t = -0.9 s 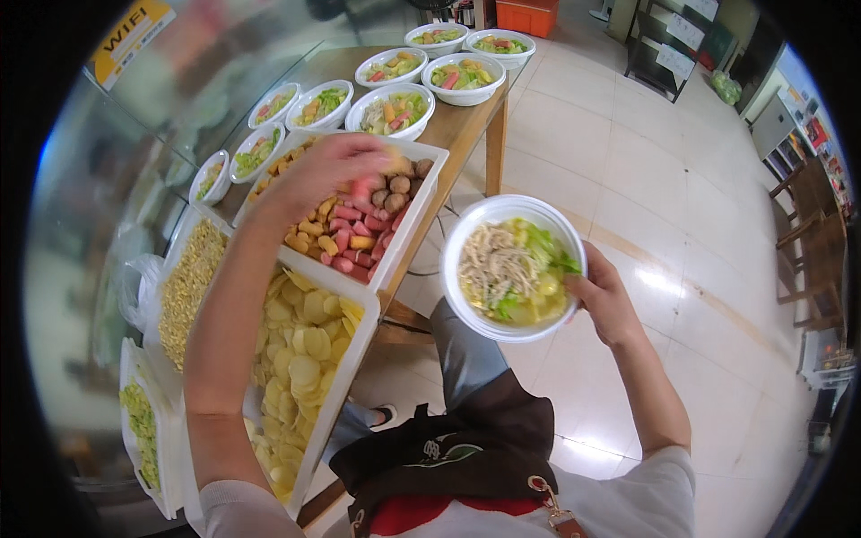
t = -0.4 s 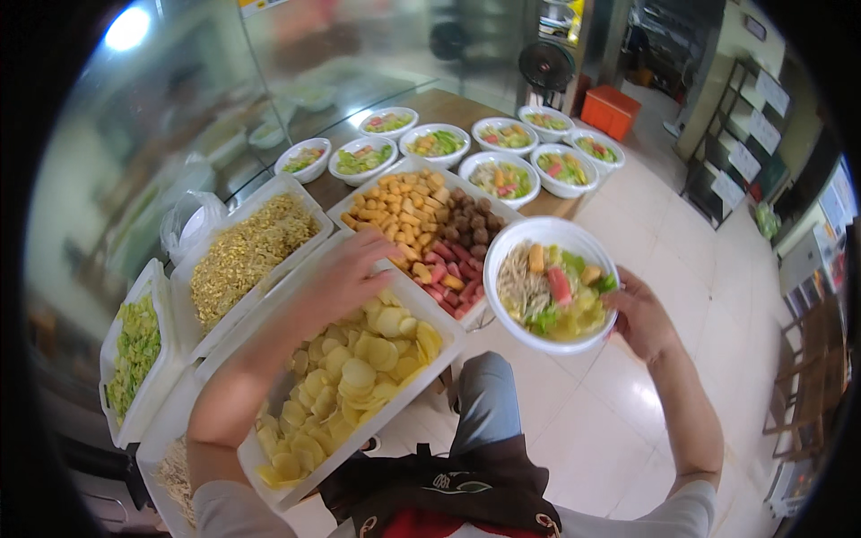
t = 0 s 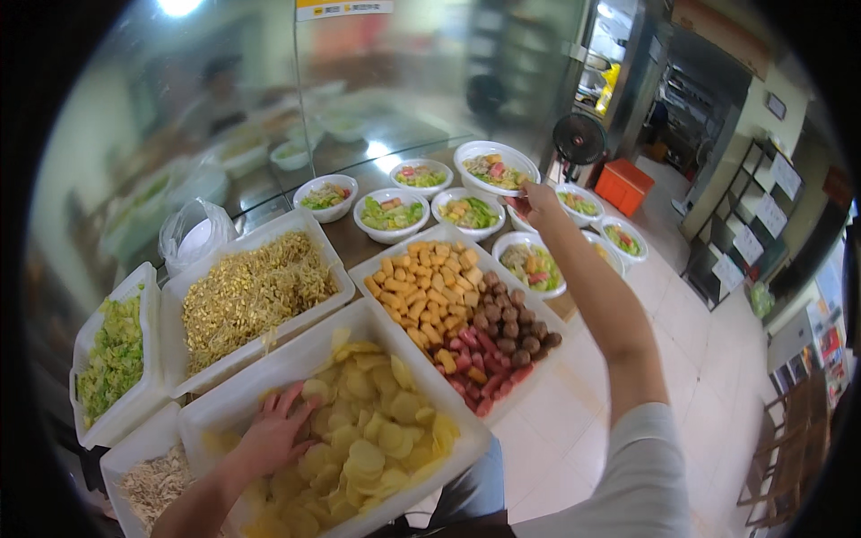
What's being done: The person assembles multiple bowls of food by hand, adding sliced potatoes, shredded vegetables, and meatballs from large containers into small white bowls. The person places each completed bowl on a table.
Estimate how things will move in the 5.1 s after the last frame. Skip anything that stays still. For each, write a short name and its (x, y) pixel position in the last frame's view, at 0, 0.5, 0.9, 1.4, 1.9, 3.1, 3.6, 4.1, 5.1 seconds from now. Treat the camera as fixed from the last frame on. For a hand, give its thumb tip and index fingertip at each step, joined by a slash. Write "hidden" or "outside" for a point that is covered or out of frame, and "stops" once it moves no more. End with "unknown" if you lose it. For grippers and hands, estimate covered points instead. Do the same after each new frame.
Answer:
white bowl of assorted food: (496, 168) (481, 175) (501, 203) stops
left hand: (313, 446)/(312, 405) (319, 447)/(316, 403) (318, 441)/(320, 400) (316, 429)/(321, 390) (322, 432)/(324, 392) (273, 292)/(284, 280) unknown
right hand: (517, 185)/(512, 186) (491, 176)/(493, 176) (517, 230)/(507, 232) (486, 510)/(492, 496) (503, 244)/(489, 232) (589, 316)/(580, 301) (561, 512)/(558, 503) (542, 501)/(539, 491) (578, 499)/(578, 478)

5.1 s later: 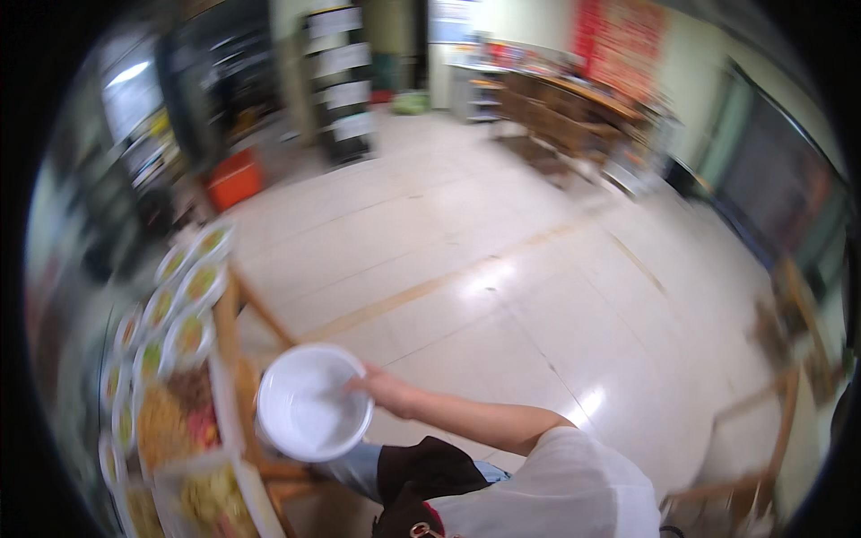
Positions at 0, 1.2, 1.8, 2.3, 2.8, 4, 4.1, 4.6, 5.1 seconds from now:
white plastic bowl: (315, 402) (225, 446) (226, 508) (230, 444) (215, 479) (208, 517) (204, 530) (218, 523) (225, 526)
handful of potato slices: hidden outside (232, 516) (235, 454) (221, 484) (220, 525) (216, 537) hidden hidden
small handful of potato slices: hidden hidden hidden (243, 534) (191, 522) (210, 523) (207, 536) hidden hidden
handful of bean sprouts: hidden hidden hidden hidden hidden hidden (132, 525) (223, 528) (231, 531)
left hand: (250, 520)/(220, 492) outside/(188, 530) (210, 532)/(195, 512) outside/(245, 537) (194, 529)/(180, 512) unknown
right hand: (347, 386)/(339, 375) (229, 415)/(220, 396) (206, 467)/(204, 451) (231, 409)/(228, 392) (209, 444)/(201, 427) (187, 478)/(189, 472) (182, 490)/(185, 487) (190, 485)/(193, 485) (196, 488)/(200, 488)

